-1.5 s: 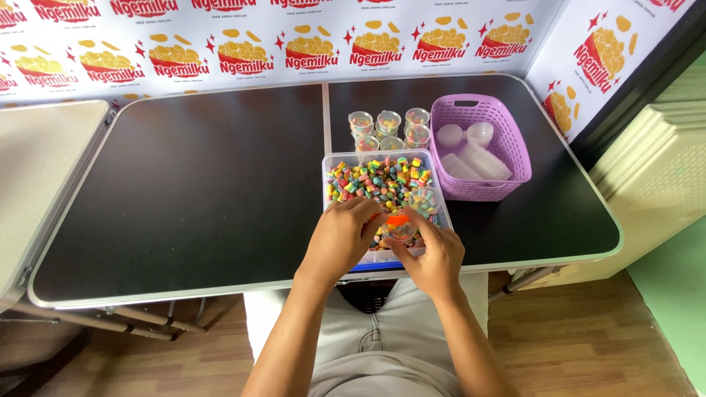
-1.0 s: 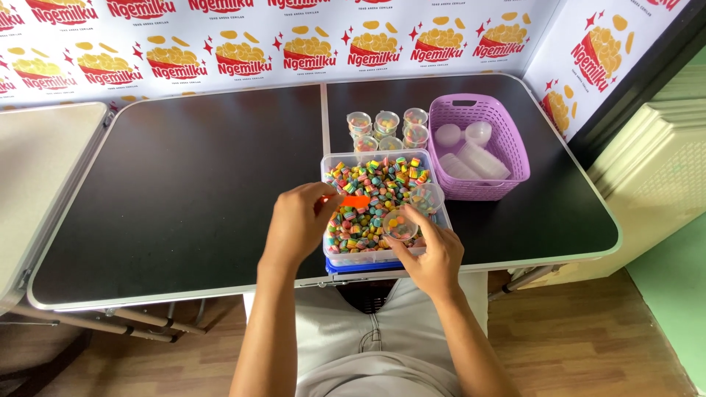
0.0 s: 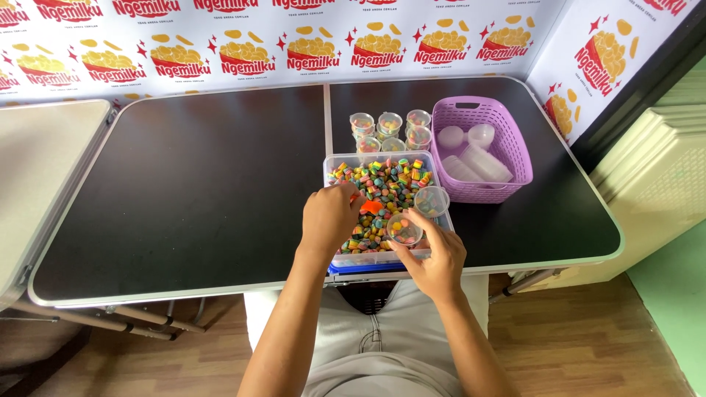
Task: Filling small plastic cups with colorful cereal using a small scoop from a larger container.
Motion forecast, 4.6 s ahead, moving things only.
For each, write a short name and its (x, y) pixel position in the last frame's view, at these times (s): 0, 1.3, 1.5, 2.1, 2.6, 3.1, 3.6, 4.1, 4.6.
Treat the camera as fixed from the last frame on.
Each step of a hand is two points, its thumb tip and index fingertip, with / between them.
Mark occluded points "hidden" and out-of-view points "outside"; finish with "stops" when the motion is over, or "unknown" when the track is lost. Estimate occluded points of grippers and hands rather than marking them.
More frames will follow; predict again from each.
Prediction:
small orange scoop: (370, 206) (382, 202) (391, 212) (406, 224) (407, 232) (381, 219) (355, 227) (352, 225) (346, 225)
left hand: (360, 200)/(357, 200) (359, 196)/(358, 210) (374, 207)/(371, 214) (390, 222)/(388, 222) (389, 230)/(388, 229) (362, 225)/(362, 225) (344, 227)/(333, 228) (364, 237)/(358, 209) (389, 254)/(385, 217)
right hand: (391, 240)/(409, 209) (393, 239)/(412, 210) (395, 240)/(414, 212) (394, 239)/(414, 213) (393, 239)/(415, 210) (394, 240)/(412, 212) (389, 242)/(422, 213) (393, 237)/(428, 198) (386, 251)/(422, 209)

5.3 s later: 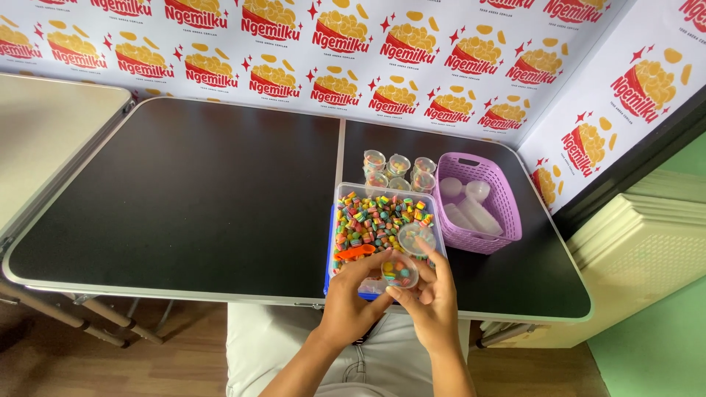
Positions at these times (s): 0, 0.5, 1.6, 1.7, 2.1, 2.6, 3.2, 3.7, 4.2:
clear plastic cup with hinged lid: (399, 272) (400, 286) (464, 261) (470, 256) (431, 249) (425, 232) (435, 233) (425, 155) (396, 173)
left hand: (397, 292)/(391, 254) (392, 295)/(393, 272) (436, 270)/(439, 246) (440, 264)/(441, 239) (411, 254)/(411, 239) (398, 248)/(409, 233) (368, 231)/(375, 231) (302, 227)/(310, 227) (308, 232)/(317, 233)
right hand: (391, 289)/(418, 240) (403, 296)/(397, 281) (453, 277)/(455, 251) (453, 275)/(469, 235) (436, 263)/(440, 241) (399, 253)/(418, 221) (412, 251)/(426, 227) (411, 165)/(422, 143) (374, 183)/(402, 170)

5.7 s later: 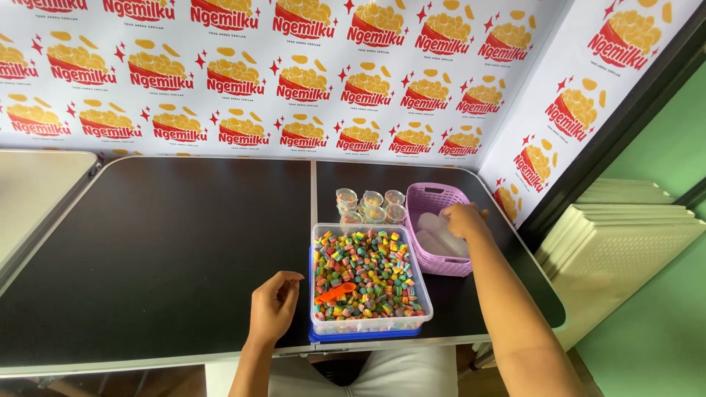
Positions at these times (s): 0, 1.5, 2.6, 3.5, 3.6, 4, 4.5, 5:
small orange scoop: (335, 292) hidden hidden (401, 271) (399, 271) (393, 274) (380, 279) (374, 282)
clear plastic cup with hinged lid: (450, 214) (306, 284) (278, 272) (321, 268) (336, 266) (346, 271) stops
left hand: (294, 283)/(302, 282) (314, 316)/(300, 271) (293, 276)/(275, 263) (336, 282)/(319, 256) (348, 285)/(333, 254) (354, 283)/(346, 261) stops
right hand: (463, 220)/(440, 215) (309, 298)/(302, 296) (316, 301)/(304, 296) (403, 264)/(407, 274) (408, 266)/(407, 279) (406, 269)/(403, 277) (393, 273)/(392, 280) (387, 276)/(386, 284)

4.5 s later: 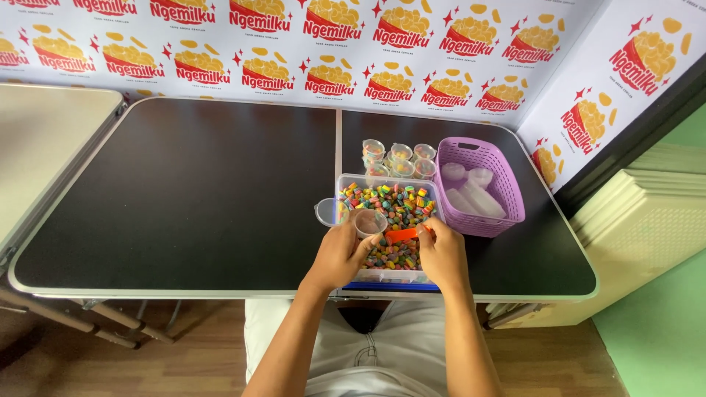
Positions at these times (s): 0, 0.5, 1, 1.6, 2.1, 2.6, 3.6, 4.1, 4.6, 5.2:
small orange scoop: (404, 234) (397, 238) (395, 243) (393, 243) (389, 249) (425, 242) (419, 235) (415, 234) (401, 237) (404, 233)
clear plastic cup with hinged lid: (370, 224) (372, 222) (373, 218) (376, 203) (379, 210) (384, 216) (384, 218) (391, 237) (390, 229) (385, 224)
left hand: (378, 238)/(369, 215) (381, 238)/(368, 215) (383, 232)/(363, 236) (385, 217)/(379, 197) (388, 225)/(380, 219) (394, 227)/(383, 225) (393, 233)/(378, 234) (392, 254)/(384, 245) (393, 249)/(382, 239) (393, 241)/(394, 210)
right hand: (420, 228)/(417, 235) (412, 231)/(411, 239) (414, 236)/(411, 246) (413, 236)/(407, 242) (408, 241)/(406, 251) (448, 237)/(444, 251) (446, 232)/(438, 245) (438, 231)/(432, 247) (419, 239)/(415, 244) (432, 234)/(425, 237)

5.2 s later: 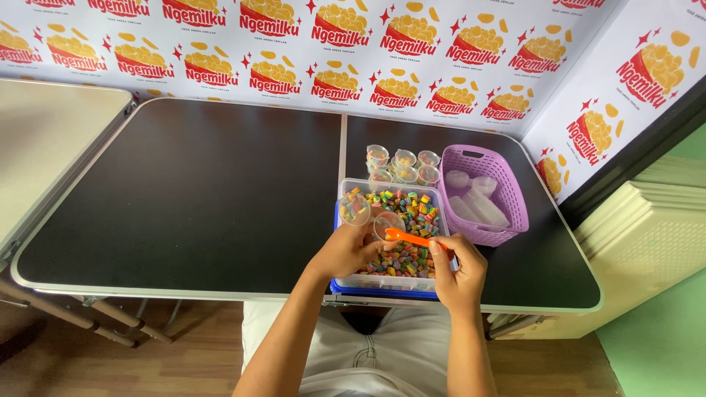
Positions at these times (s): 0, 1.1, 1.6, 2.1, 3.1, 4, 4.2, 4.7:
small orange scoop: (407, 237) (402, 233) (399, 239) (401, 234) (416, 225) (399, 228) (419, 221) (425, 241)
clear plastic cup with hinged lid: (388, 227) (382, 215) (380, 214) (380, 214) (383, 221) stops
left hand: (395, 244)/(398, 214) (388, 234)/(380, 202) (387, 230)/(377, 199) (386, 231)/(379, 202) (393, 237)/(383, 216) (391, 240)/(389, 206) (388, 240)/(384, 207) (387, 239)/(383, 209)
right hand: (435, 239)/(428, 241) (418, 228)/(416, 237) (412, 230)/(409, 239) (419, 227)/(414, 238) (444, 219)/(435, 237) (424, 229)/(418, 230) (446, 226)/(440, 226) (446, 238)/(442, 247)

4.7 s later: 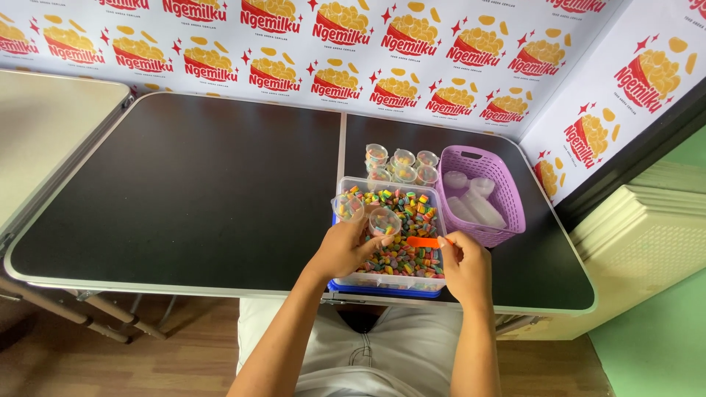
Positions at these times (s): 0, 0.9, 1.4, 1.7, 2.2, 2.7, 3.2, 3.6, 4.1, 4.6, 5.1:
small orange scoop: (424, 243) (424, 247) (411, 246) (410, 244) (416, 245) (406, 227) (391, 228) (392, 226) (400, 224) (432, 219) (415, 228)
right hand: (445, 240)/(440, 249) (447, 250)/(442, 259) (427, 246)/(427, 256) (429, 244)/(425, 255) (436, 248)/(431, 256) (435, 231)/(426, 239) (414, 227)/(408, 241) (417, 226)/(411, 242) (427, 229)/(421, 243) (458, 228)/(453, 235) (436, 230)/(430, 235)

